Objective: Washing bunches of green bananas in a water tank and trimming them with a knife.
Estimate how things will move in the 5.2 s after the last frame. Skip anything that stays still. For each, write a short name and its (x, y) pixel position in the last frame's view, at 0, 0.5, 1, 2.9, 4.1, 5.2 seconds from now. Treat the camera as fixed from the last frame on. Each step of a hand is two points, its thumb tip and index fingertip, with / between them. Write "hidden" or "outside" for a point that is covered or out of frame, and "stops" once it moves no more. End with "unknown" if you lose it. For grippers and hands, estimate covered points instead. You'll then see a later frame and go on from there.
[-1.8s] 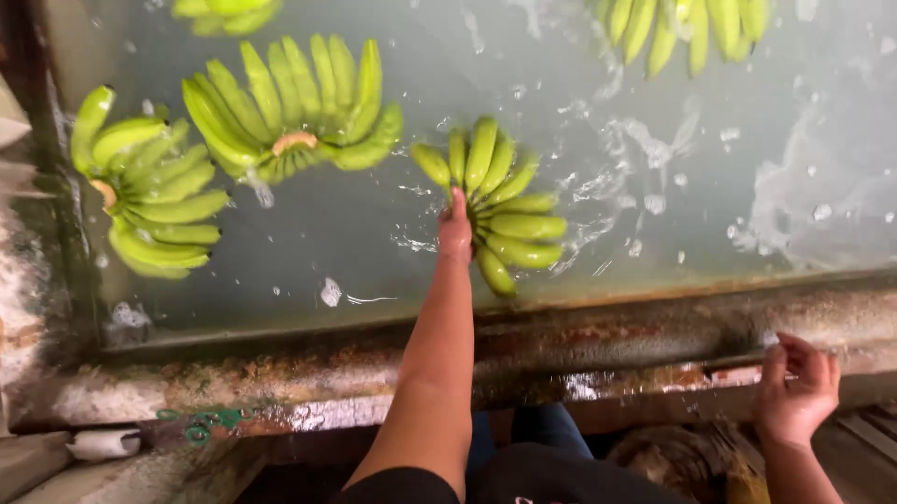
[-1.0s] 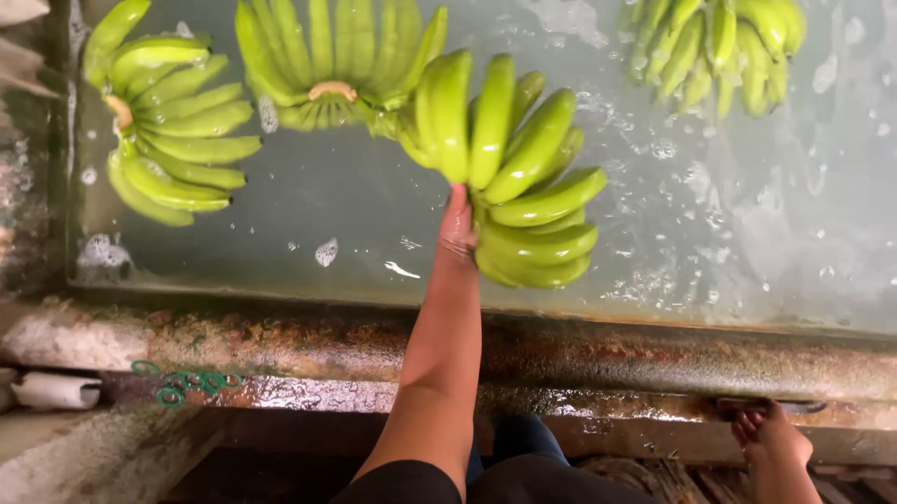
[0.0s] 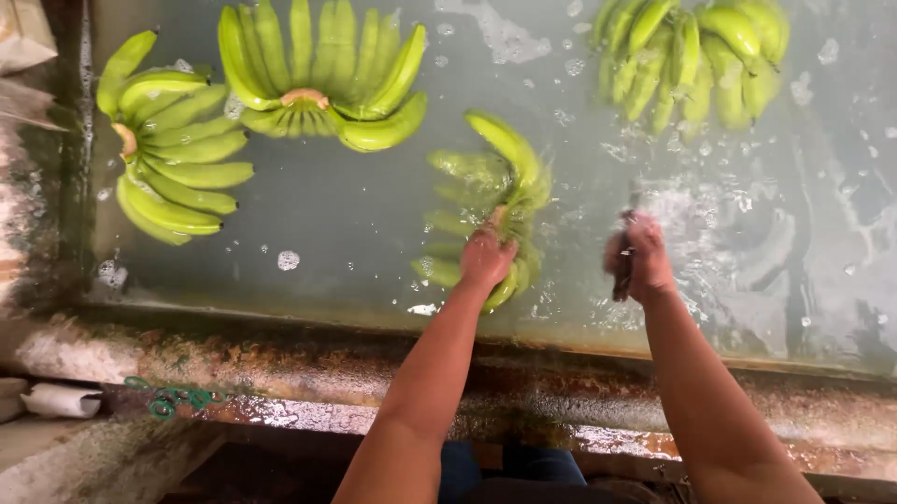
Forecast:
green banana bunch: (488, 207) (496, 187) (501, 203) (441, 176) (456, 199) outside
large green banana bunch: (690, 59) (690, 59) (690, 59) (690, 59) (690, 59) outside
curved knife with brown handle: (625, 252) (565, 252) (632, 248) hidden (660, 339) (662, 301)
left hand: (517, 239)/(486, 224) (529, 246)/(496, 212) (520, 253)/(502, 213) (419, 182)/(426, 168) (444, 205)/(452, 228) outside
right hand: (630, 228)/(623, 219) (562, 218)/(556, 226) (641, 206)/(625, 220) unknown

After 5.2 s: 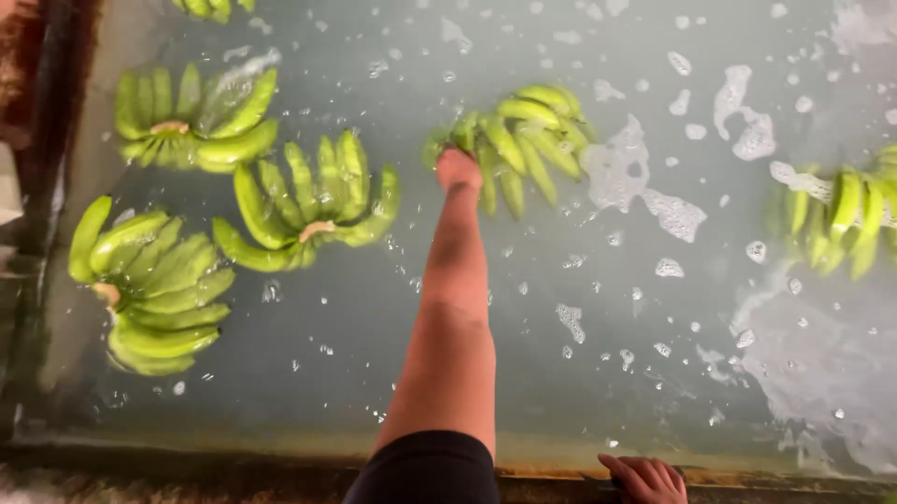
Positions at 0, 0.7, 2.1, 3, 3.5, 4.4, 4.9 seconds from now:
large green banana bunch: (516, 143) (534, 232) (423, 367) (390, 362) (394, 322) (387, 353) (384, 356)
curved knife with brown handle: (619, 483) (620, 494) (630, 472) (665, 480) outside outside outside
left hand: (473, 150)/(455, 148) (535, 226)/(498, 220) (409, 360)/(418, 357) (381, 341)/(395, 327) (391, 331)/(393, 329) (382, 330)/(394, 309) (385, 341)/(400, 323)
right hand: (621, 476)/(605, 452) (632, 489)/(623, 469) (637, 479)/(626, 459) (669, 484)/(657, 465) outside outside (474, 373)/(476, 356)

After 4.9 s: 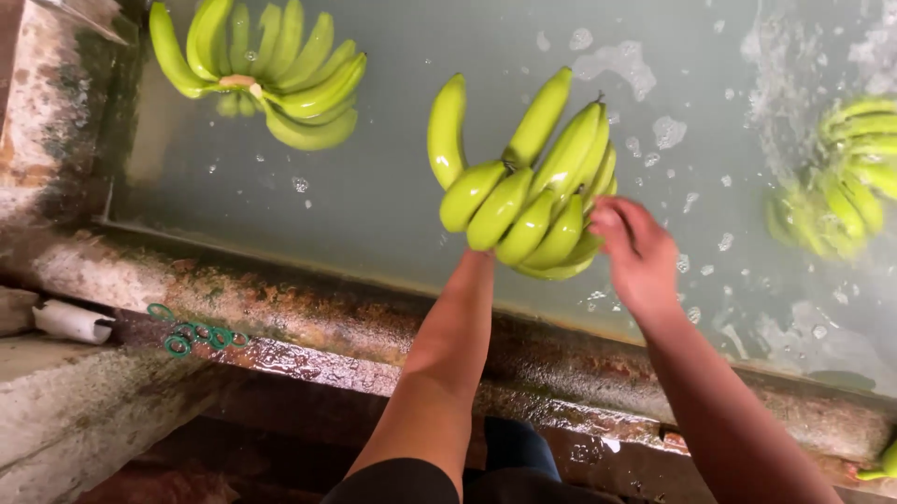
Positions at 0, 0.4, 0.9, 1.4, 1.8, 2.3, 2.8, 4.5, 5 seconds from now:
large green banana bunch: (530, 179) (535, 186) (541, 204) (536, 207) (532, 202) (534, 198) (527, 196) (484, 186) (514, 184)
left hand: (487, 190)/(502, 178) (490, 193)/(505, 184) (499, 190)/(515, 183) (483, 200)/(505, 191) (466, 237)/(490, 228) (472, 186)/(500, 175) (487, 190)/(516, 183) (492, 230)/(494, 203) (492, 228)/(513, 208)
right hand: (611, 217)/(606, 207) (589, 199)/(590, 200) (545, 203)/(539, 192) (549, 170)/(546, 168) (546, 182)/(539, 175) (601, 135)/(566, 116) (658, 125)/(654, 133) unknown

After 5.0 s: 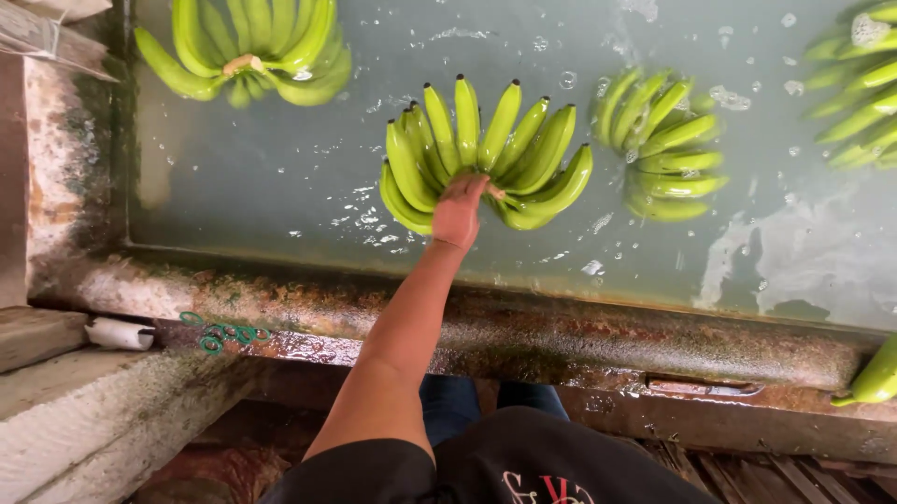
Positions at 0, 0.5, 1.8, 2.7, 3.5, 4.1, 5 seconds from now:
large green banana bunch: (479, 154) (455, 178) (411, 100) (412, 3) (412, 3) hidden hidden
green banana bunch: (662, 146) (662, 146) (662, 146) (681, 124) (615, 165) (591, 172) (509, 126)
curved knife with brown handle: (702, 388) (702, 388) (702, 388) (723, 395) (833, 405) (662, 241) (549, 220)
left hand: (468, 201)/(485, 178) (458, 180)/(450, 204) (401, 131)/(420, 129) (554, 152)/(546, 159) (517, 192)/(512, 182) (501, 202)/(498, 189) (485, 204)/(480, 185)

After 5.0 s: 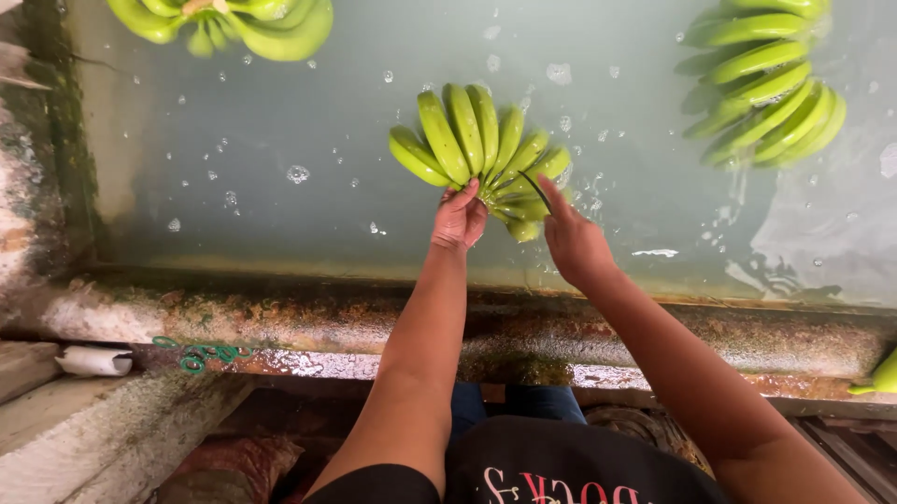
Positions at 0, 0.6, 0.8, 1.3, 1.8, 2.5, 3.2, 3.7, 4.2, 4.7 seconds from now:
green banana bunch: (479, 154) (478, 143) (474, 141) (485, 171) (504, 155) (500, 167) (500, 187) (479, 183) (451, 157) (451, 157)
curved knife with brown handle: (547, 204) (513, 200) (508, 197) (547, 155) (553, 214) (609, 196) (510, 163) (573, 178) (476, 176) (614, 211)
pair of green bananas: hidden hidden hidden hidden hidden hidden (464, 113) (408, 103) (316, 206) (558, 145)
left hand: (477, 181)/(470, 159) (485, 173)/(475, 156) (485, 174)/(476, 158) (455, 161)/(464, 171) (497, 158)/(483, 143) (449, 179)/(393, 162) (459, 138)/(430, 122) (418, 121)/(393, 120) (322, 210)/(342, 206) (540, 144)/(562, 148)
right hand: (552, 224)/(549, 180) (528, 227)/(504, 178) (521, 220)/(498, 175) (534, 160)/(535, 147) (536, 230)/(555, 210) (570, 208)/(594, 171) (477, 164)/(470, 157) (513, 182)/(526, 174) (482, 197)/(499, 132) (586, 239)/(591, 193)

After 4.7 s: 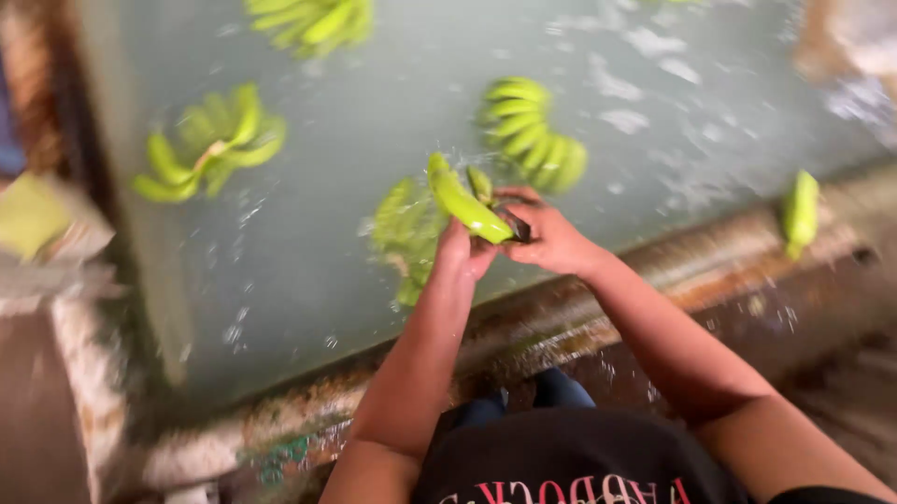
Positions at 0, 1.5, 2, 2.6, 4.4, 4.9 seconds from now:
green banana bunch: (406, 238) (385, 240) (387, 262) (387, 262) (387, 262) (375, 281)
single green banana: (800, 211) (800, 211) (832, 200) outside (815, 410) hidden
left hand: (461, 206)/(480, 203) (334, 212)/(323, 220) (306, 284)/(303, 297) (420, 213)/(413, 190) (494, 228)/(487, 228) (342, 301)/(318, 338)
right hand: (508, 251)/(497, 220) outside (746, 234)/(778, 235) (893, 209)/outside (785, 414)/(792, 399) unknown

